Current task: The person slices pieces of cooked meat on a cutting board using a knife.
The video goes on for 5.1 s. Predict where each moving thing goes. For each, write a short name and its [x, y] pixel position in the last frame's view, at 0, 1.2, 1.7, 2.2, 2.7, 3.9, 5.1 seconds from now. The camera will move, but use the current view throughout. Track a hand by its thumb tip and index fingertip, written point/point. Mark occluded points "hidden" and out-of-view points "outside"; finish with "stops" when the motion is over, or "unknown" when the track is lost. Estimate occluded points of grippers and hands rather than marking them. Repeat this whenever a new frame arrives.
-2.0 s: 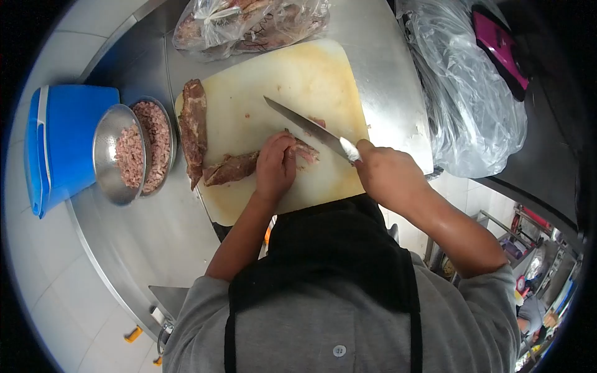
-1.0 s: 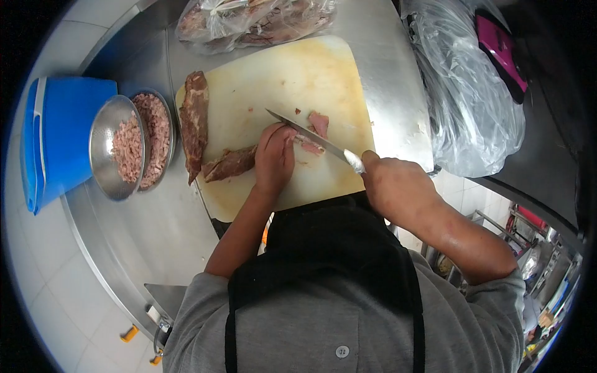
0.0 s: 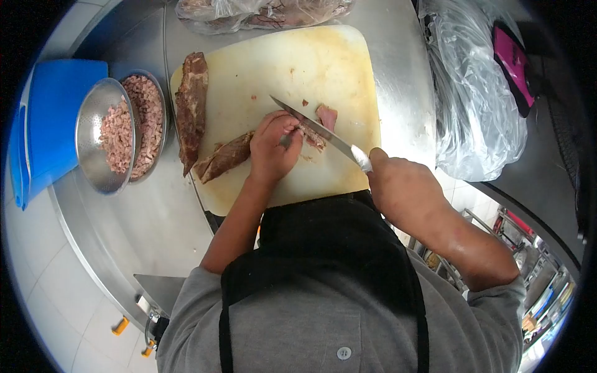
white-handled kitchen knife: [329, 136] [345, 134] [351, 143] [337, 160] [323, 159] [339, 149] [348, 127]
small pink piece of cooked meat: [311, 137] [311, 134] [312, 150] [312, 153] [310, 154] [316, 162] [322, 163]
thin pink slice of meat: [326, 117] hidden [314, 121] [323, 119] [323, 119] [323, 119] [334, 135]
left hand: [296, 128]/[294, 121] [297, 136]/[298, 121] [298, 167]/[304, 155] [303, 157]/[307, 154] [307, 159]/[312, 157] [298, 158]/[301, 154] [316, 130]/[328, 125]
right hand: [381, 175]/[381, 171] [386, 176]/[395, 170] [388, 183]/[398, 178] [382, 192]/[382, 186] [361, 188]/[365, 183] [378, 189]/[384, 182] [381, 169]/[381, 163]

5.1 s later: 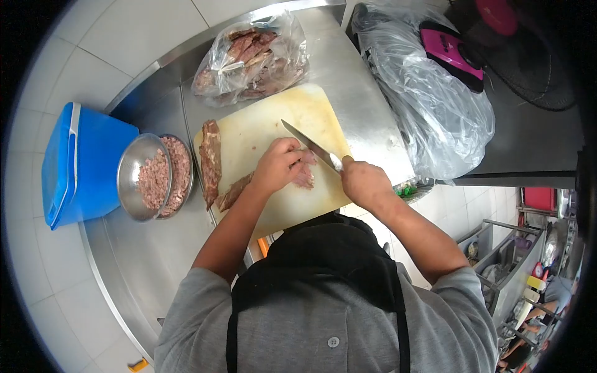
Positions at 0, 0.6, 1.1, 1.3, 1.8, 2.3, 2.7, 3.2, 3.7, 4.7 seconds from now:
white-handled kitchen knife: [317, 150] [314, 155] [309, 155] [304, 150] [310, 156] [311, 144] [328, 153] [317, 198] [322, 181] [322, 181]
small pink piece of cooked meat: [303, 176] [303, 176] [303, 176] [303, 176] [303, 176] [303, 176] [303, 176] [299, 176] [303, 160] [303, 160]
short brown chunk of cooked meat: [235, 191] [235, 191] [235, 191] [235, 191] [235, 191] [235, 191] [235, 191] [235, 191] [242, 188] [290, 182]
left hand: [298, 160]/[304, 154] [298, 163]/[304, 159] [298, 163]/[301, 157] [298, 163]/[301, 157] [299, 165]/[301, 160] [279, 160]/[282, 154] [252, 155]/[253, 146] [284, 159]/[294, 151] [244, 198]/[232, 186] [262, 202]/[270, 191]
right hand: [350, 173]/[350, 171] [356, 176]/[356, 173] [349, 175]/[347, 173] [340, 167]/[344, 165] [344, 174]/[350, 171] [343, 165]/[348, 162] [359, 177]/[368, 173] [350, 212]/[356, 205] [352, 199]/[359, 192] [352, 199]/[358, 194]

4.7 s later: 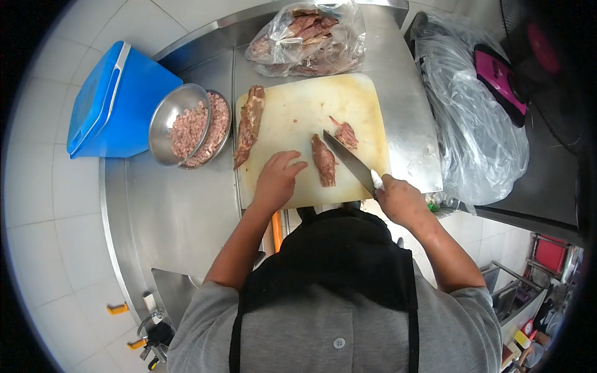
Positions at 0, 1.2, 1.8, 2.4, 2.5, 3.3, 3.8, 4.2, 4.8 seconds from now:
white-handled kitchen knife: [355, 166] [338, 167] [338, 165] [328, 165] [331, 167] [320, 158] [325, 169] [325, 166] [318, 163]
short brown chunk of cooked meat: [324, 160] [321, 169] [321, 170] [320, 171] [320, 172] [318, 171] [317, 170] stops
left hand: [291, 173]/[302, 163] [315, 167]/[315, 162] [315, 169]/[315, 164] [312, 169]/[314, 163] [312, 169]/[313, 163] [309, 167]/[309, 163] [307, 169]/[309, 163] stops
right hand: [380, 191]/[387, 188] [373, 192]/[378, 191] [377, 186]/[376, 185] [367, 192]/[371, 191] [369, 192]/[372, 191] [361, 183]/[360, 178] [360, 189]/[362, 188] [358, 192]/[359, 188] [353, 189]/[360, 186]

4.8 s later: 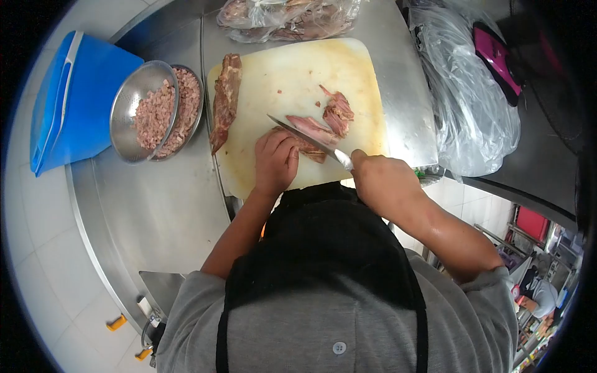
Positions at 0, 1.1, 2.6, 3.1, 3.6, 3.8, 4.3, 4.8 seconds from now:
white-handled kitchen knife: [315, 143] [301, 132] [311, 135] [310, 147] [311, 145] [297, 135] [306, 146] [300, 141]
left hand: [295, 148]/[296, 143] [292, 146]/[292, 142] [289, 148]/[290, 144] [287, 147]/[289, 142] [285, 143]/[287, 138] [286, 143]/[288, 139] [283, 144]/[283, 140] [282, 141]/[282, 139]
right hand: [359, 171]/[365, 168] [351, 157]/[346, 151] [348, 164]/[356, 158] [355, 174]/[355, 171] [356, 169]/[356, 166] [329, 155]/[333, 149] [346, 170]/[350, 167] [339, 165]/[340, 164]

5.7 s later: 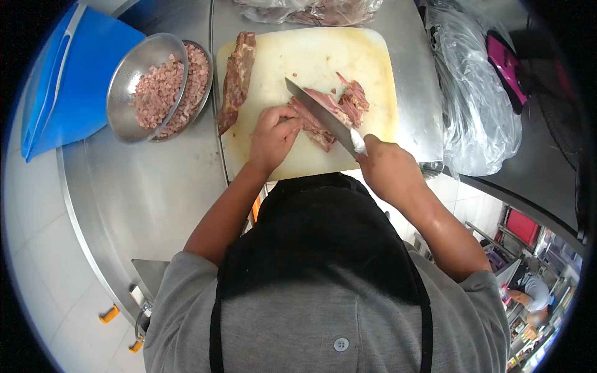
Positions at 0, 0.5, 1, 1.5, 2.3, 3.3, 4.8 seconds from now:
white-handled kitchen knife: [330, 122] [325, 135] [325, 138] [311, 124] [319, 128] [310, 113] [364, 120]
left hand: [298, 127]/[299, 122] [296, 126]/[299, 122] [293, 128]/[296, 123] [294, 131]/[296, 127] [298, 127]/[301, 120] [294, 122]/[298, 118] [321, 143]/[318, 114]
right hand: [361, 157]/[370, 150] [356, 165]/[363, 164] [355, 165]/[364, 165] [338, 153]/[347, 148] [346, 162]/[355, 158] [338, 144]/[346, 139] [384, 150]/[390, 147]

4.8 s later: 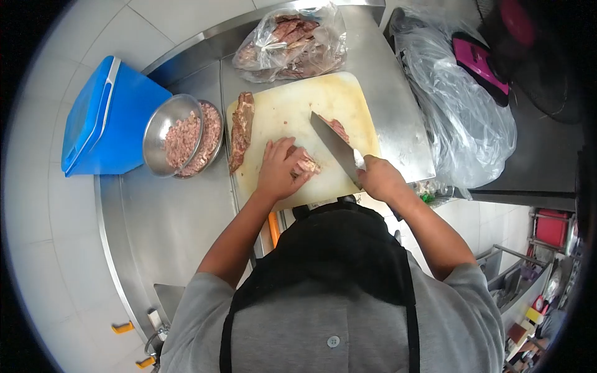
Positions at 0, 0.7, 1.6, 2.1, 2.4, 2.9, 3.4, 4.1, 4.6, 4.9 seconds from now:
short brown chunk of cooked meat: [304, 162] [292, 166] [295, 158] [316, 143] [320, 145] [300, 157] [301, 167] [301, 170] [280, 154] [280, 154]
left hand: [307, 174]/[301, 150] [295, 149]/[298, 141] [310, 136]/[311, 125] [324, 145]/[321, 131] [333, 150]/[334, 137] [312, 140]/[313, 136] [319, 153]/[321, 149] [321, 157]/[324, 151] [330, 161]/[330, 155] [328, 157]/[331, 155]
right hand: [360, 171]/[368, 169] [359, 177]/[357, 172] [356, 180]/[355, 175] [351, 178]/[350, 170] [350, 179]/[350, 171] [357, 185]/[358, 176] [351, 183]/[354, 170] [351, 178]/[350, 169] [356, 173]/[356, 175] [368, 174]/[371, 171]

